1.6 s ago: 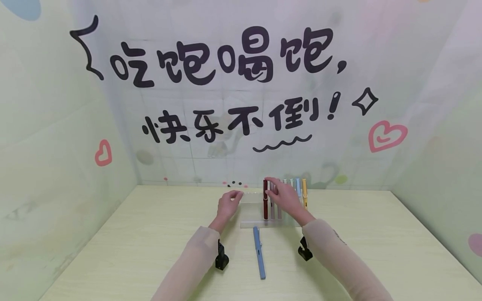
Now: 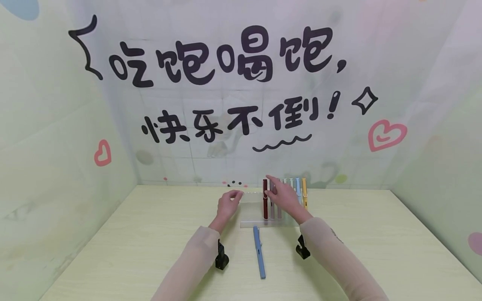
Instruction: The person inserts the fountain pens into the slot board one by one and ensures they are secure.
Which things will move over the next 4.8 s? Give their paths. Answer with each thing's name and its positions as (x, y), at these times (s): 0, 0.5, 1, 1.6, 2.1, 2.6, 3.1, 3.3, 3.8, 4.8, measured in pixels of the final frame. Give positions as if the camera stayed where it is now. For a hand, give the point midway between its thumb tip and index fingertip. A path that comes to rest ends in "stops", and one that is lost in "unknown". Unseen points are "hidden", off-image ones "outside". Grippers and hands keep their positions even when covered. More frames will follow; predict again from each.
steel blue fountain pen: (259, 252) (259, 252) (259, 252) (261, 252) (266, 256) (267, 256) (271, 261) (273, 264) (274, 266) (270, 238)
right hand: (259, 183) (259, 197) (255, 226) (250, 236) (250, 240) (249, 241) (252, 241) (253, 240) (253, 243) (256, 213)

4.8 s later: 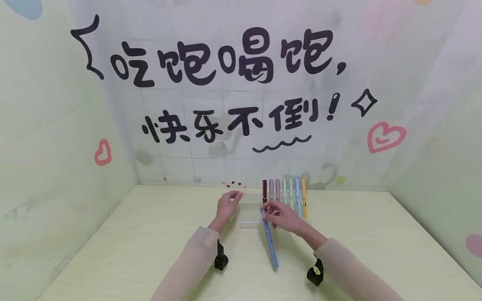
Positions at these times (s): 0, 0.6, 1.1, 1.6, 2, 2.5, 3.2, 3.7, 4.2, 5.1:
steel blue fountain pen: (270, 238) (270, 212) (269, 200) (264, 196) (262, 197) stops
right hand: (255, 213) (258, 189) (261, 178) (259, 176) (256, 179) (254, 182) stops

